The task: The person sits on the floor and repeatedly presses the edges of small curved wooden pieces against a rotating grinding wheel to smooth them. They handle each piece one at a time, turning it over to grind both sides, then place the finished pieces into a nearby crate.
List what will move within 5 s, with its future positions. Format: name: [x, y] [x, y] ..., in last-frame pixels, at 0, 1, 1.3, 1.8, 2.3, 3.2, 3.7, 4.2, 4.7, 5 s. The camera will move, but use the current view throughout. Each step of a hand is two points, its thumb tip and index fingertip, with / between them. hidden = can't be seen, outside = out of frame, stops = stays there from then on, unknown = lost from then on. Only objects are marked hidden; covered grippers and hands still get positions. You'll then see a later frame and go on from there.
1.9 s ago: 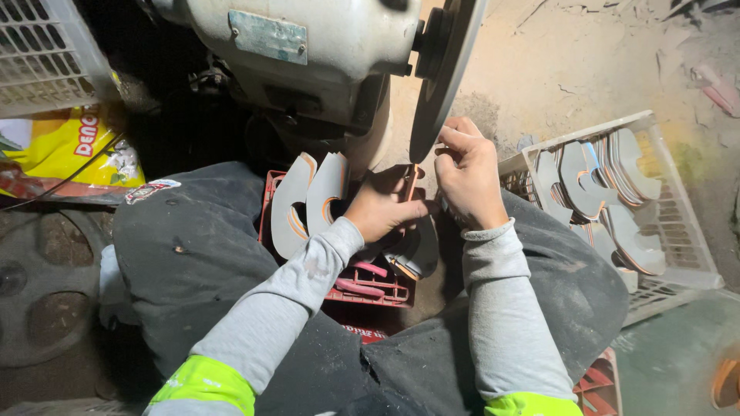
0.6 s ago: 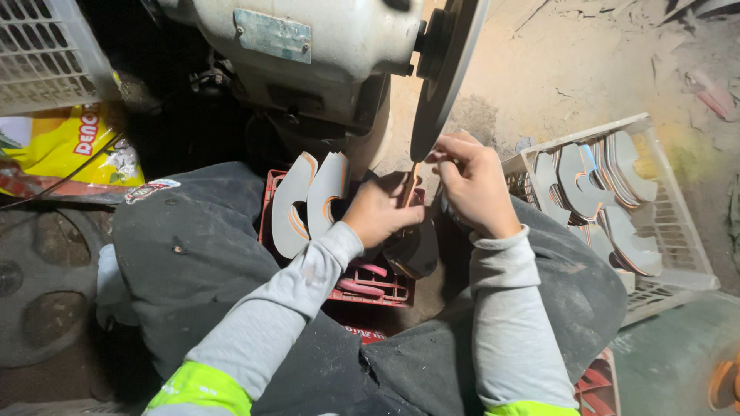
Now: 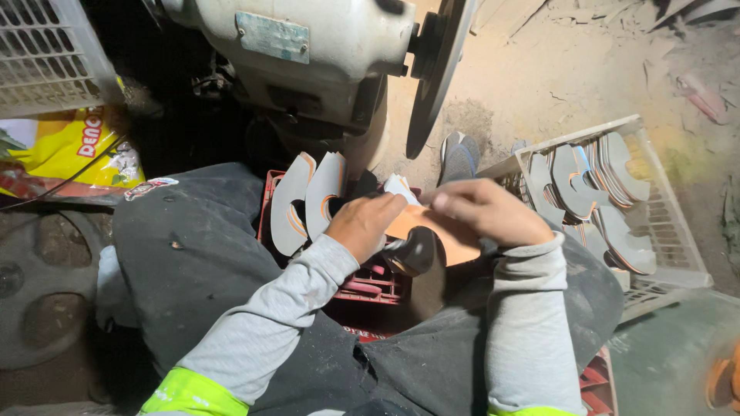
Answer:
orange curved piece: [437, 229] [409, 167] [407, 183] [408, 179] [427, 192] [413, 168] [425, 203] [428, 217] [423, 176] [415, 165]
left hand: [385, 221]/[402, 201] [412, 188]/[419, 170] [409, 227]/[415, 204] [407, 220]/[412, 184] [391, 240]/[396, 206] [417, 191]/[421, 174] [428, 268]/[408, 235] [391, 235]/[378, 215] [414, 236]/[411, 191] [399, 218]/[405, 183]
right hand: [445, 195]/[427, 202] [433, 149]/[419, 124] [434, 176]/[418, 152] [433, 159]/[421, 136] [464, 197]/[442, 186] [434, 149]/[419, 130] [435, 204]/[428, 195] [438, 213]/[437, 205] [420, 189]/[424, 171] [411, 176]/[414, 152]

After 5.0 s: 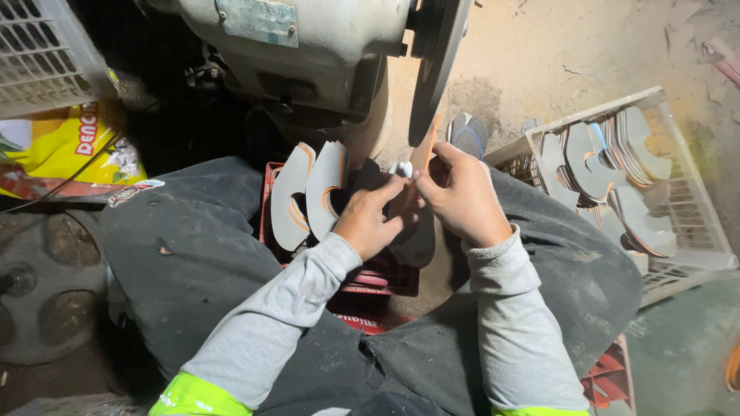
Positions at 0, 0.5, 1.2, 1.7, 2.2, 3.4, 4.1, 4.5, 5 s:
orange curved piece: [421, 162] [413, 179] [425, 218] stops
black and white curved piece: [367, 177] [367, 177] [367, 177] [367, 177] [360, 198] [356, 189] [419, 239] [450, 184] [429, 124]
left hand: [405, 217]/[411, 180] [399, 231]/[409, 207] [398, 244]/[394, 229] [406, 257]/[405, 240] [351, 186]/[343, 170] [347, 226]/[344, 218] [414, 260]/[422, 248] [422, 229]/[424, 226] [422, 157]/[421, 162]
right hand: [417, 173]/[420, 148] [406, 191]/[407, 171] [436, 212]/[442, 199] [425, 212]/[437, 194] [374, 241]/[377, 238] [359, 230]/[377, 214] [477, 207]/[466, 190] [457, 156]/[453, 138] [435, 111]/[428, 87]

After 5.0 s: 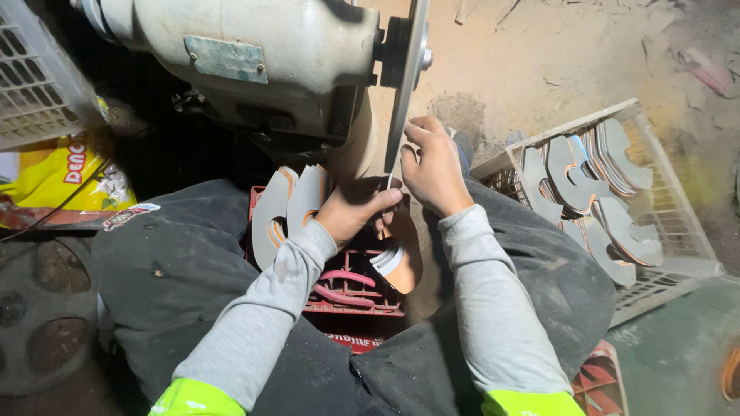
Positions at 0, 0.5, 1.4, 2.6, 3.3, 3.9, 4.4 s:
black and white curved piece: [391, 180] [397, 189] [389, 179] [387, 182] [399, 185] [390, 188] [412, 231]
left hand: [397, 195]/[398, 198] [391, 241]/[386, 209] [396, 197]/[393, 198] [391, 201]/[387, 200] [397, 235]/[396, 213] [394, 214]/[391, 213] [431, 316]/[403, 285]
right hand: [408, 149]/[401, 126] [417, 182]/[405, 168] [402, 147]/[392, 134] [402, 160]/[387, 132] [416, 185]/[405, 169] [406, 176]/[394, 147] [427, 248]/[408, 206]

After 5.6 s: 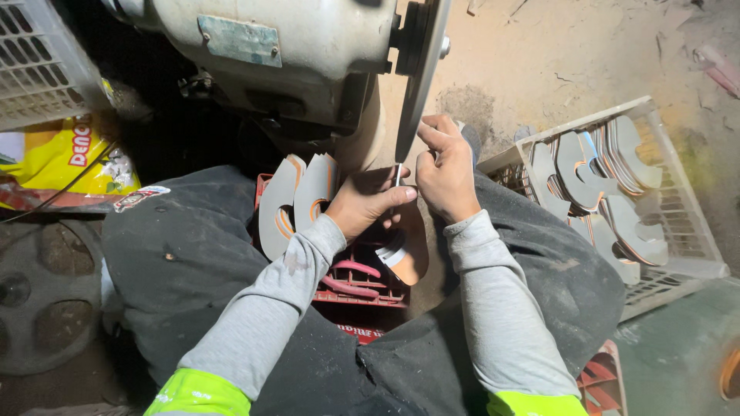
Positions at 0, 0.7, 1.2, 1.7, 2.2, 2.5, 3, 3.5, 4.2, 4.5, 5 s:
black and white curved piece: [399, 174] [397, 177] [391, 200] [397, 178] [400, 193] [394, 186] [398, 192] [438, 190] [400, 170] [397, 173] [408, 178]
left hand: [411, 194]/[407, 176] [409, 195]/[403, 183] [409, 240]/[404, 209] [410, 196]/[403, 181] [405, 241]/[382, 186] [412, 213]/[409, 197] [397, 242]/[384, 196] [402, 230]/[372, 186] [402, 185]/[407, 169] [400, 190]/[404, 176] [392, 228]/[386, 187]
right hand: [431, 156]/[410, 123] [424, 151]/[413, 142] [422, 184]/[404, 174] [428, 148]/[410, 134] [434, 187]/[418, 186] [421, 157]/[407, 148] [444, 168]/[426, 168] [448, 193]/[453, 189] [425, 148]/[404, 120] [423, 153]/[403, 121] [437, 177]/[422, 158]

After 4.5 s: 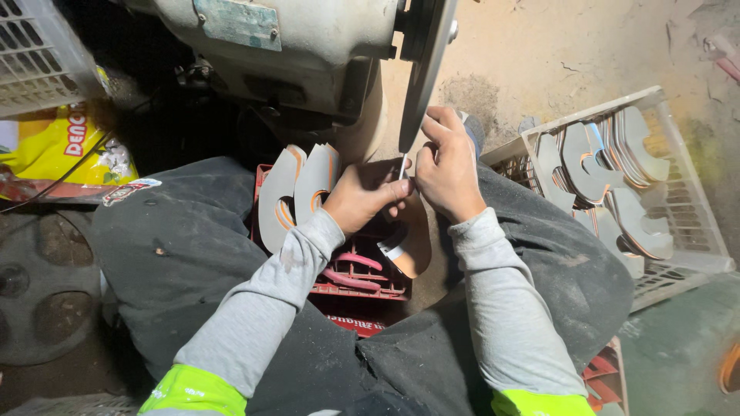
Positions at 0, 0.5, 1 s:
left hand: [407, 185]/[411, 171] [397, 224]/[391, 182] [403, 189]/[408, 176]
right hand: [432, 148]/[412, 113] [446, 173]/[430, 153] [430, 144]/[411, 116]

